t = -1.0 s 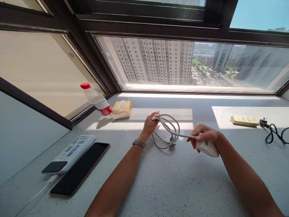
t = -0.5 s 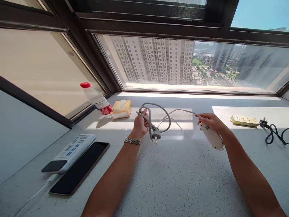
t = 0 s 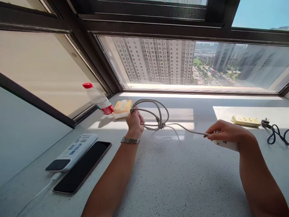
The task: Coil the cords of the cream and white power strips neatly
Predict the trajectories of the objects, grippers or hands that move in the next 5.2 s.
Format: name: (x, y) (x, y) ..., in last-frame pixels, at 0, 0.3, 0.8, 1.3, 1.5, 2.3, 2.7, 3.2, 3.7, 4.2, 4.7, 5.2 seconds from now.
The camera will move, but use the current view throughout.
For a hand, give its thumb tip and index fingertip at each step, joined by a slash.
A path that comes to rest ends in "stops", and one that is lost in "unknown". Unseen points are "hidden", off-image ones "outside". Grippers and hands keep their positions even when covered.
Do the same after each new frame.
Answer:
white power strip with grey cord: (226, 143) (240, 144) (228, 145) (204, 141) (202, 142) (176, 149) (175, 147) (178, 148) (182, 137) (179, 137) (179, 137) (178, 133)
left hand: (140, 103)/(135, 116) (146, 107)/(141, 115) (186, 136)/(178, 137) (202, 155)/(199, 149) (204, 157)/(201, 152) (175, 130)/(172, 135) (178, 133)/(174, 134) (182, 129)/(177, 119) (184, 132)/(181, 126) (180, 134)/(179, 126) (180, 134)/(179, 126) (177, 130)/(175, 122)
right hand: (207, 138)/(206, 141) (222, 138)/(227, 144) (213, 155)/(214, 150) (204, 163)/(197, 140) (215, 156)/(189, 134) (168, 161)/(175, 118) (174, 146)/(170, 128) (178, 137)/(175, 129) (186, 125)/(187, 125) (185, 126)/(186, 125) (186, 126)/(186, 125) (187, 122)/(187, 123)

